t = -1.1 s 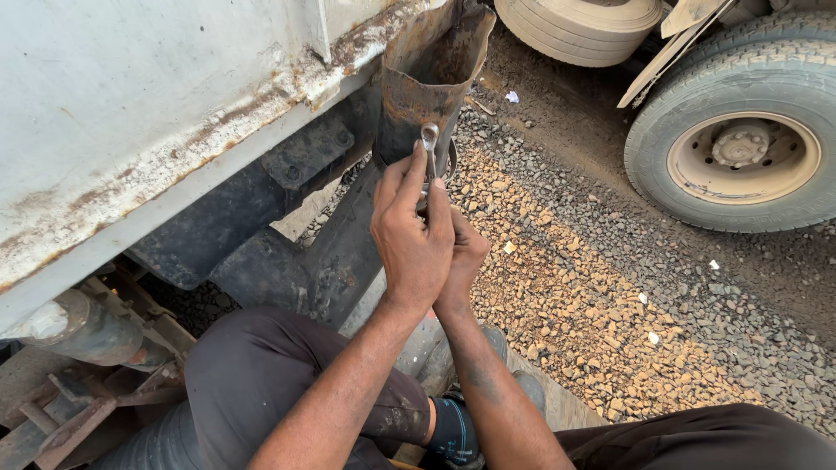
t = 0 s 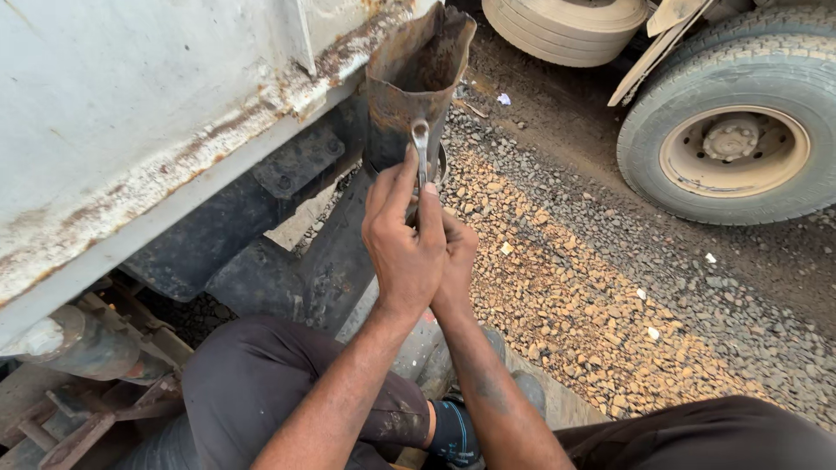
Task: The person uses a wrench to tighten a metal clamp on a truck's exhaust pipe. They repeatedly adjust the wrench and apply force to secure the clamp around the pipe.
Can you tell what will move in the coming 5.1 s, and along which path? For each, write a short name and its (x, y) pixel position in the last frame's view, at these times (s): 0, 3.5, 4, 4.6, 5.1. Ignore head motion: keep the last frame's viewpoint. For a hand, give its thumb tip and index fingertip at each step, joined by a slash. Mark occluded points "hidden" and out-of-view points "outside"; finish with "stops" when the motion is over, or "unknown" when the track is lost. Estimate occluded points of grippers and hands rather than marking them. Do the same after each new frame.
silver ring wrench: (423, 198) hidden (479, 170) (427, 185) (426, 170)
right hand: (414, 221)/(405, 217) (584, 217)/(553, 219) (469, 186)/(453, 182) (419, 200)/(443, 148) (418, 187)/(442, 137)

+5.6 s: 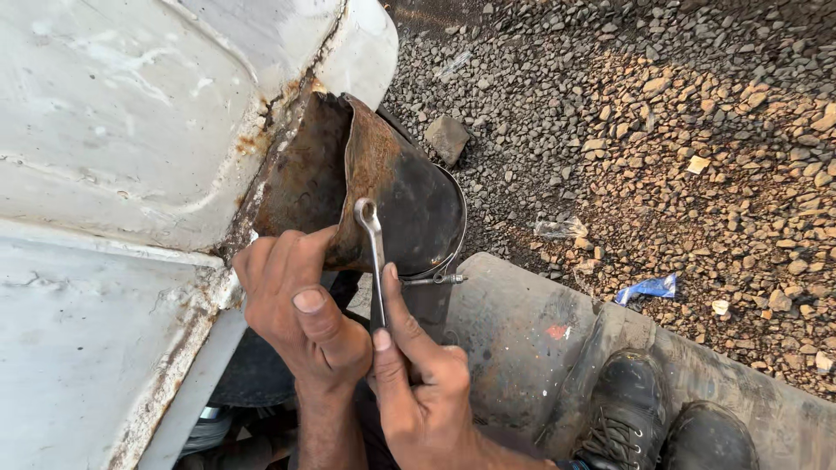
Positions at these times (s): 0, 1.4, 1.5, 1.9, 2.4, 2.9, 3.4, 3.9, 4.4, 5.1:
silver ring wrench: (381, 298) (433, 212) (432, 210) (420, 226) (397, 301) (396, 295) (379, 295) (390, 321) (386, 317) (357, 298)
left hand: (305, 277)/(341, 233) (296, 300)/(337, 207) (296, 302)/(338, 207) (293, 306)/(335, 209) (285, 315)/(323, 213) (289, 318)/(340, 303) (330, 331)/(385, 314) (344, 309)/(399, 307) (336, 317)/(384, 283) (327, 319)/(365, 288)
right hand: (387, 336)/(395, 269) (432, 235)/(421, 176) (423, 223)/(415, 163) (405, 244)/(400, 180) (398, 296)/(400, 228) (394, 323)/(400, 256) (410, 326)/(409, 292) (406, 325)/(404, 280) (400, 307)/(392, 273) (400, 319)/(385, 290)

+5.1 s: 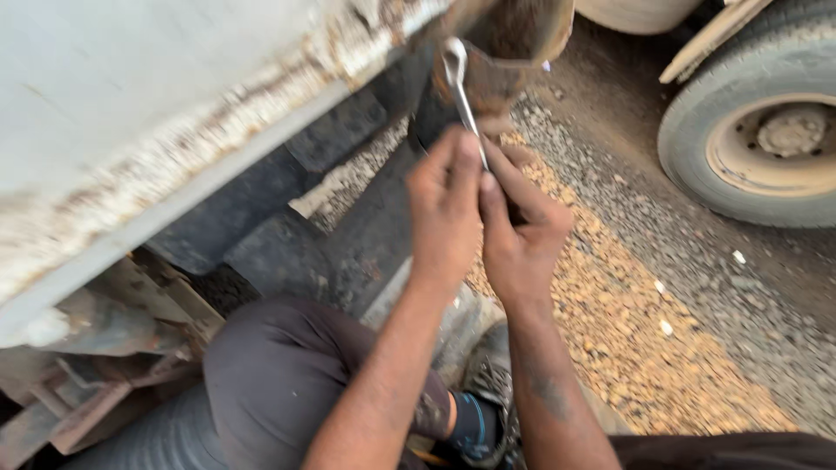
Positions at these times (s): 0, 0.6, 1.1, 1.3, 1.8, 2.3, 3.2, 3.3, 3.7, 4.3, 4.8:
silver ring wrench: (475, 141) (485, 165) (477, 154) (506, 147) (483, 147) (470, 170) (529, 131) (524, 144) (512, 162) (542, 80) (568, 138)
left hand: (471, 139)/(506, 130) (479, 159)/(516, 173) (470, 158)/(509, 185) (488, 157)/(520, 185) (473, 158)/(504, 183) (460, 161)/(494, 189) (553, 100)/(555, 49) (521, 104)/(521, 79) (525, 67)/(498, 91) (533, 72)/(505, 85) (538, 73)/(504, 87)
right hand: (486, 183)/(491, 149) (490, 182)/(484, 198) (487, 183)/(474, 180) (499, 181)/(482, 183) (485, 179)/(478, 159) (472, 183)/(466, 163) (523, 152)/(505, 149) (533, 121)/(504, 134) (539, 109)/(500, 143) (559, 70)/(523, 102) (562, 118)/(575, 73)

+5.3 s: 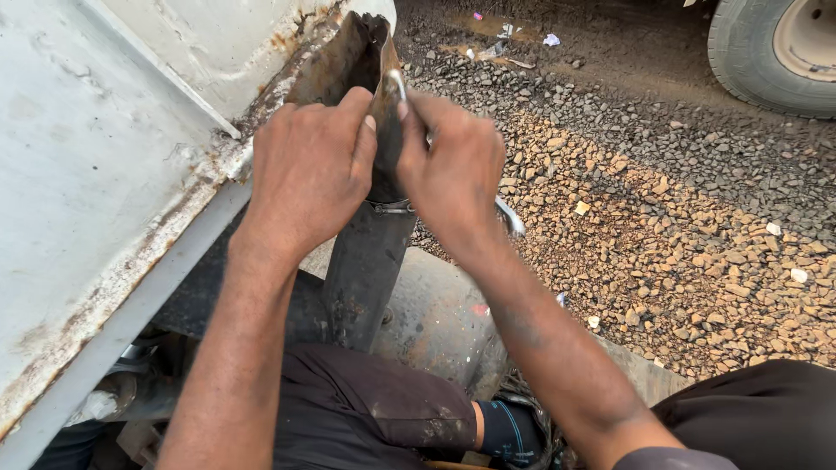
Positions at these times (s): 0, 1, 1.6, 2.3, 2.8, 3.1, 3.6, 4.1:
silver ring wrench: (455, 154) (479, 153) (492, 95) (490, 120) (471, 82) (469, 78) (464, 82) (456, 108)
left hand: (366, 117)/(356, 128) (369, 126)/(359, 133) (369, 128)/(355, 131) (373, 122)/(359, 114) (380, 110)/(368, 122) (382, 115)/(371, 117) stops
right hand: (402, 110)/(398, 94) (415, 110)/(414, 115) (417, 73)/(417, 85) (414, 94)/(425, 104) (412, 69)/(419, 80) (420, 84)/(418, 82) (420, 79)/(421, 80) (418, 90)/(413, 89)

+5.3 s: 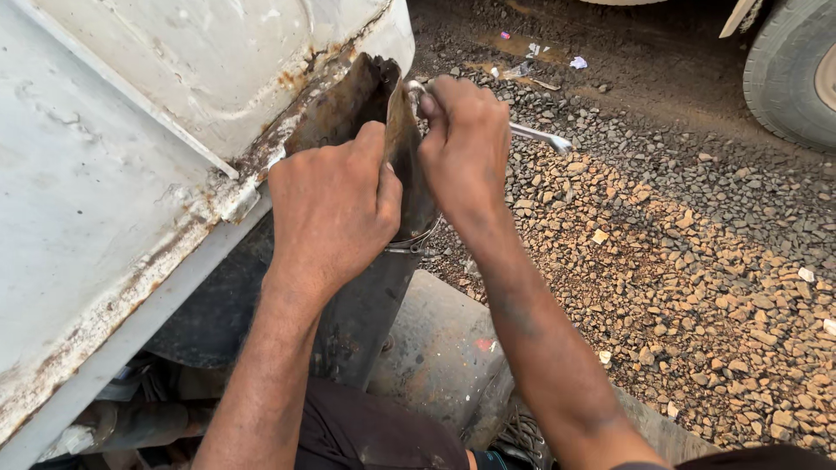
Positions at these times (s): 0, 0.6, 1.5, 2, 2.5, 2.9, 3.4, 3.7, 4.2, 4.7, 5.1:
silver ring wrench: (490, 120) (476, 163) (487, 143) (488, 148) (477, 173) (475, 166) (462, 166) (455, 168) (475, 169) (485, 165) (465, 172)
right hand: (431, 122)/(428, 124) (436, 141)/(426, 143) (433, 132)/(430, 137) (432, 137)/(425, 137) (438, 146)/(423, 147) (435, 134)/(429, 135) (426, 143)/(423, 154) (423, 138)/(419, 154) (430, 145)/(427, 118) (438, 149)/(425, 115) (430, 142)/(430, 102)

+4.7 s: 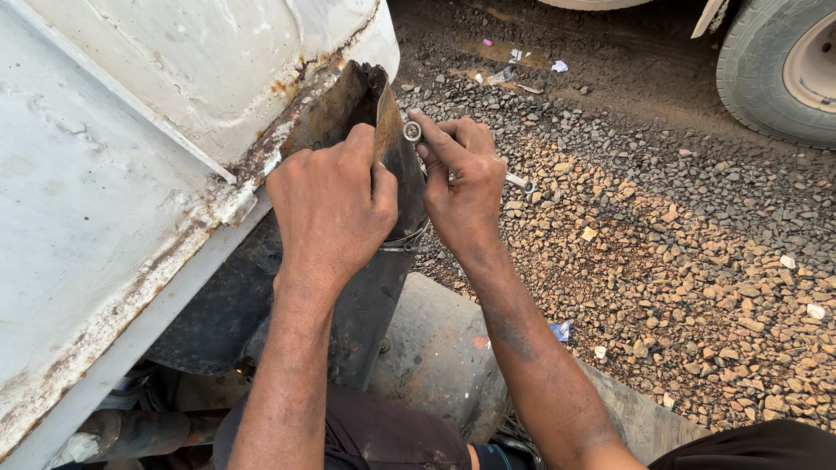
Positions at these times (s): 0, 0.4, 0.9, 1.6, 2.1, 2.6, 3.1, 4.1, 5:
silver ring wrench: (470, 161) (452, 169) (456, 184) (450, 208) (452, 198) (442, 218) (451, 166) (467, 125) (446, 148)
left hand: (372, 163)/(365, 169) (370, 164)/(364, 167) (371, 166)/(360, 170) (374, 170)/(359, 169) (370, 170)/(357, 166) (370, 170)/(355, 165) (365, 174)/(360, 154) (357, 175)/(350, 151) (356, 172)/(350, 149)
right hand: (425, 147)/(412, 116) (417, 142)/(416, 103) (412, 144)/(405, 125) (414, 157)/(408, 134) (411, 164)/(407, 142) (408, 163)/(406, 141) (409, 133)/(407, 111) (443, 107)/(444, 75) (427, 124)/(422, 108)

